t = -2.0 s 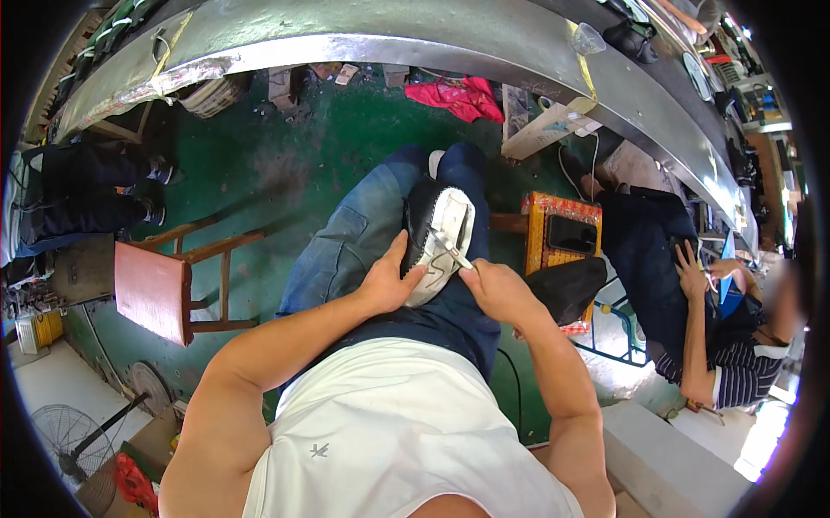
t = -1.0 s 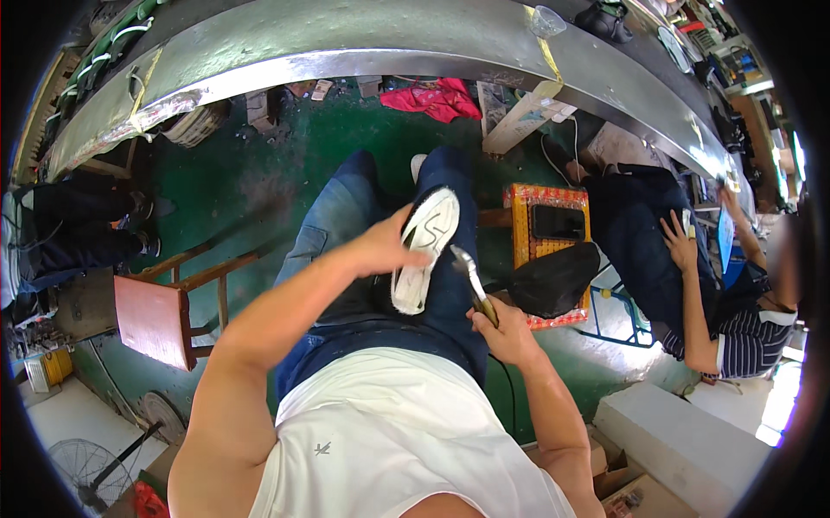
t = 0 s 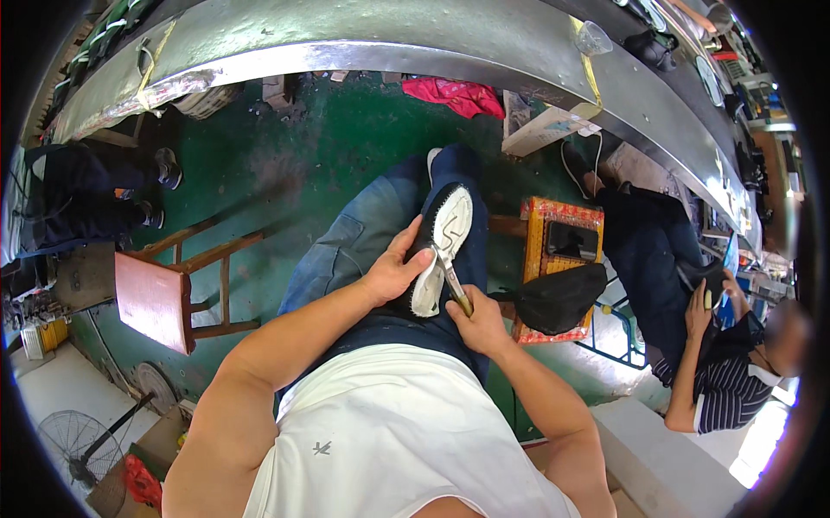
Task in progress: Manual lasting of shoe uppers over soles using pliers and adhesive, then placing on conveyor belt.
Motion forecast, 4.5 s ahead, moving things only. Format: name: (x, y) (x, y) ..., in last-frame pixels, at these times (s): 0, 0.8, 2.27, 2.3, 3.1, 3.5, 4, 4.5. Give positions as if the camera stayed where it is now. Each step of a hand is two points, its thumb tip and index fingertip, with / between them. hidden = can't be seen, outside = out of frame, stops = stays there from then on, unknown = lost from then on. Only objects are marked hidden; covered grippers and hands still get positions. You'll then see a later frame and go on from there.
metal lasting pliers: (454, 281) (494, 290) (466, 341) (464, 342) (469, 311) (473, 299) (475, 287) (487, 280)
black boot with white insole: (438, 250) (423, 235) (421, 257) (421, 257) (416, 254) (420, 254) stops
left hand: (429, 250)/(420, 221) (390, 181)/(425, 190) (436, 223)/(414, 218) (438, 224)/(417, 218) (426, 214)/(409, 217) (430, 216)/(404, 217) stops
right hand: (450, 304)/(458, 294) (483, 317)/(478, 316) (487, 387)/(496, 382) (488, 390)/(496, 384) (502, 344)/(504, 312) (503, 325)/(512, 298) (507, 308)/(509, 285) (515, 302)/(519, 276)

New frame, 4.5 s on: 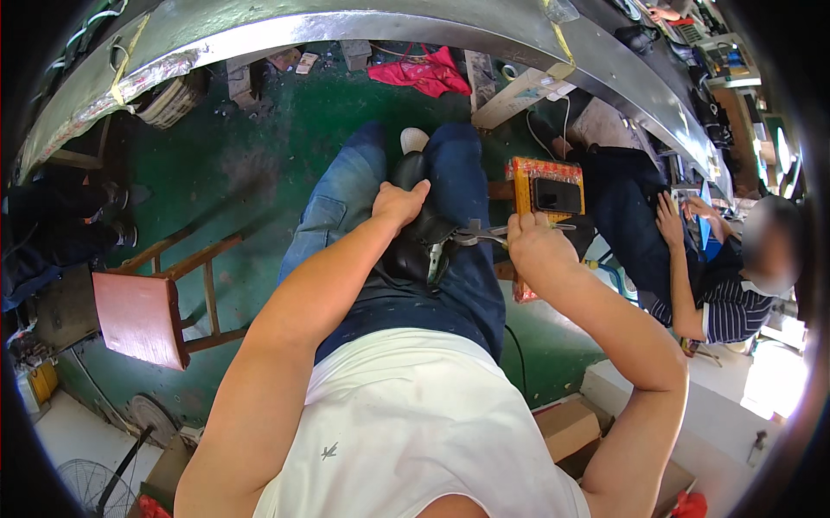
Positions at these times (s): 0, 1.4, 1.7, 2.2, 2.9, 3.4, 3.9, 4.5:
metal lasting pliers: (490, 234) (484, 257) (551, 319) (543, 272) (487, 249) (468, 222) (473, 206) (474, 201)
black boot with white insole: (418, 227) (413, 227) (398, 219) (441, 206) (453, 219) (438, 217) (439, 210) (442, 208)
left hand: (427, 184)/(388, 193) (426, 183)/(391, 192) (414, 179)/(396, 197) (447, 177)/(446, 165) (439, 230)/(429, 221) (415, 210)/(419, 201) (433, 208)/(415, 180) (432, 213)/(414, 179)
right hand: (521, 252)/(521, 225) (496, 289)/(502, 287) (546, 350)/(548, 349) (526, 302)/(518, 293) (495, 280)/(491, 263) (478, 252)/(487, 247) (484, 229)/(483, 217) (476, 232)/(465, 235)

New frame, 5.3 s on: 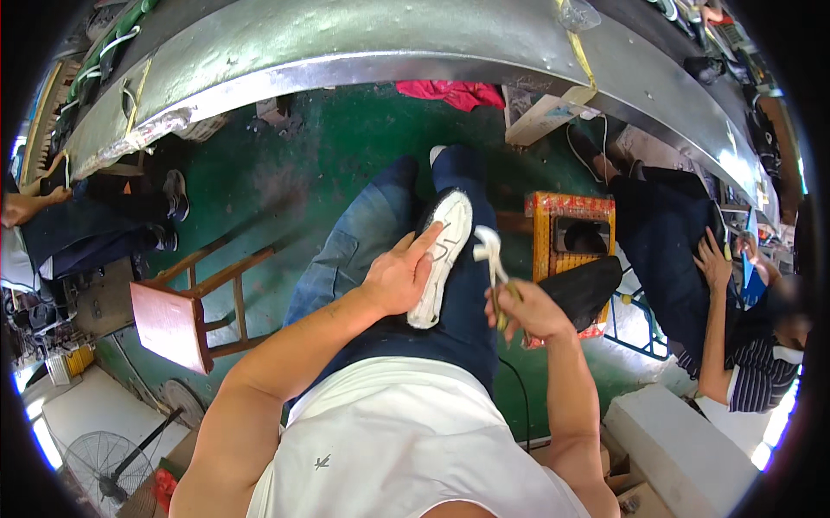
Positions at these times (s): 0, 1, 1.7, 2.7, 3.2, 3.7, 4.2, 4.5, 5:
metal lasting pliers: (497, 272) (462, 265) (496, 283) (471, 285) stops
black boot with white insole: (440, 256) (441, 261) (417, 234) (383, 140) (391, 40) outside outside outside outside
left hand: (425, 260)/(436, 227) (428, 293)/(408, 240) (407, 216)/(420, 217) (334, 203)/(329, 122) (327, 26)/(404, 19) outside/(474, 1) outside outside (331, 31)/(345, 21)
right hand: (495, 292)/(483, 299) (465, 291)/(479, 290) (494, 304)/(484, 317) (413, 259)/(500, 164) (438, 186)/(461, 129) (474, 21)/outside outside outside outside

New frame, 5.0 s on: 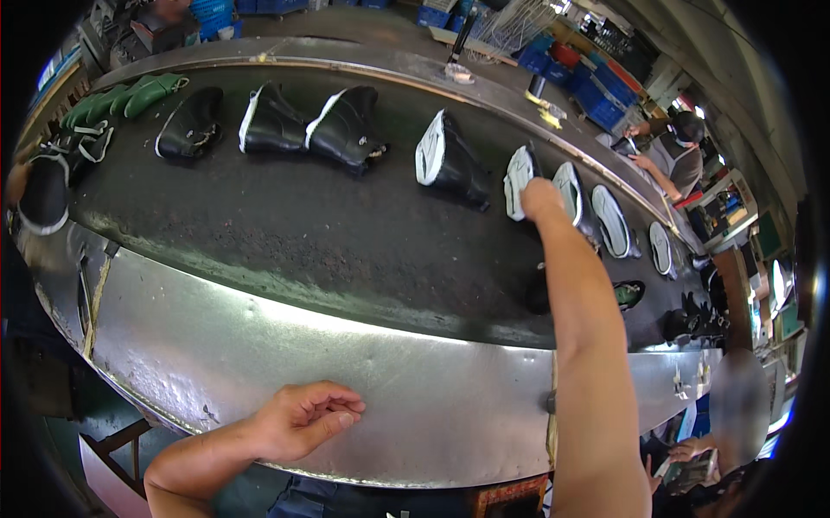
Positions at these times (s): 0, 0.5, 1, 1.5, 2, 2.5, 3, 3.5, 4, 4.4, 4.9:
metal lasting pliers: outside outside outside outside outside outside outside (399, 508) (408, 501) (404, 505) (427, 496)
black boot with white insole: (524, 183) (508, 173) (305, 373) (289, 375) (304, 365) stops
black boot with white insole: (573, 197) (573, 197) (579, 202) (575, 184) outside outside outside outside outside outside outside
left hand: (343, 420)/(357, 399) (294, 382)/(258, 321) (289, 462)/(258, 383) (281, 477)/(237, 382) outside/(283, 509) outside/(391, 513) outside/(393, 517) outside outside outside/(394, 517) outside
right hand: (530, 188)/(535, 187) (548, 183)/(546, 190) (583, 203)/(594, 208) (601, 183)/(602, 186) outside outside outside outside outside outside outside

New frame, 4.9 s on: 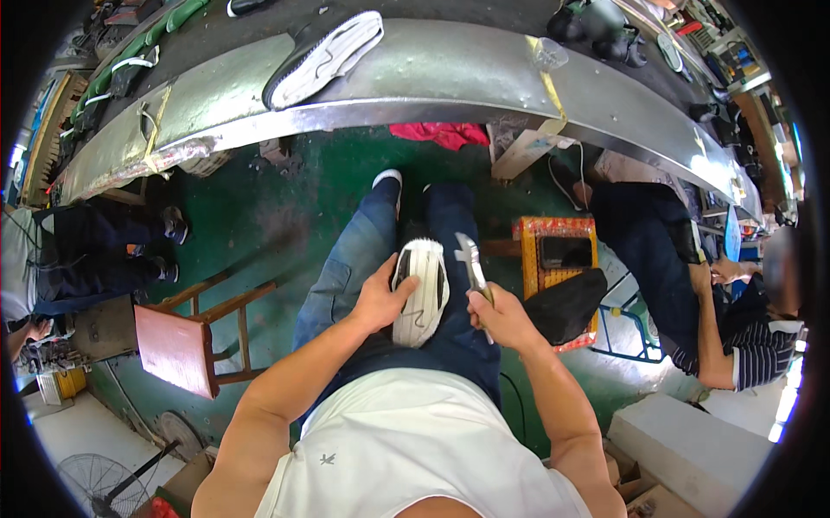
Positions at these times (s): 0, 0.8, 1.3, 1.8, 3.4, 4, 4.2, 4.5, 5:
metal lasting pliers: (476, 275) (453, 316) (431, 308) (439, 318) (450, 299) (496, 309) (486, 313) (463, 320) (452, 298)
black boot with white insole: (420, 293) (434, 287) (425, 287) (424, 280) (431, 290) (421, 274) (419, 298) (439, 291) (433, 283)
left hand: (413, 278)/(400, 255) (422, 324)/(399, 276) (394, 286)/(406, 279) (396, 281)/(396, 271) (421, 320)/(399, 280) (437, 259)/(425, 214) (443, 271)/(432, 249) (423, 307)/(413, 286) (411, 283)/(414, 268)
right hand: (471, 298)/(472, 301) (476, 335)/(467, 306) (450, 331)/(459, 318) (459, 340)/(464, 326) (458, 319)/(468, 324) (490, 338)/(487, 328) (486, 345)/(484, 337) (479, 352)/(478, 320) (464, 325)/(475, 319)

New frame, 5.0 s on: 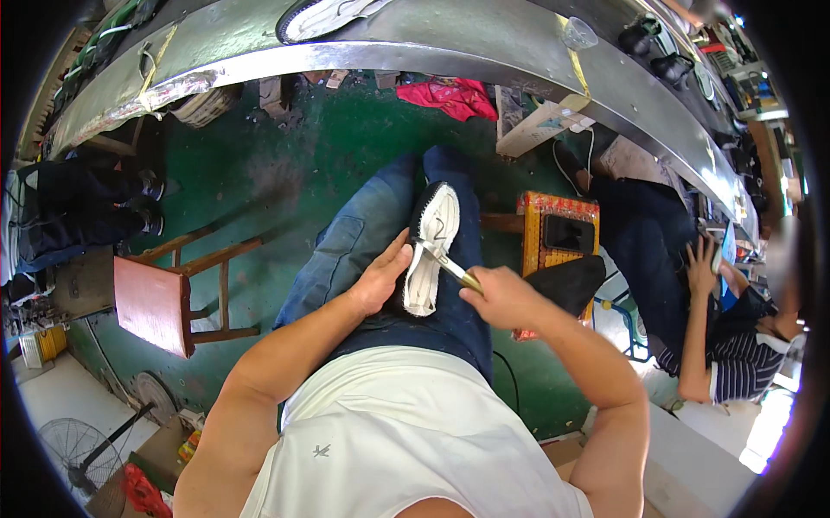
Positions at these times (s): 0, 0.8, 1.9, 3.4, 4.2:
metal lasting pliers: (450, 265) (456, 251) (452, 252) (448, 305) (448, 305)
black boot with white insole: (331, 17) (331, 17) (331, 17) (331, 17) outside
black boot with white insole: (429, 249) (437, 240) (435, 247) (464, 173) outside
left hand: (406, 245)/(410, 231) (425, 249)/(420, 207) (432, 268)/(410, 218) (409, 147)/(459, 154) (337, 29)/(308, 7)
right hand: (461, 296)/(472, 290) (454, 277)/(456, 285) (462, 273)/(469, 278) (434, 275)/(450, 200) outside

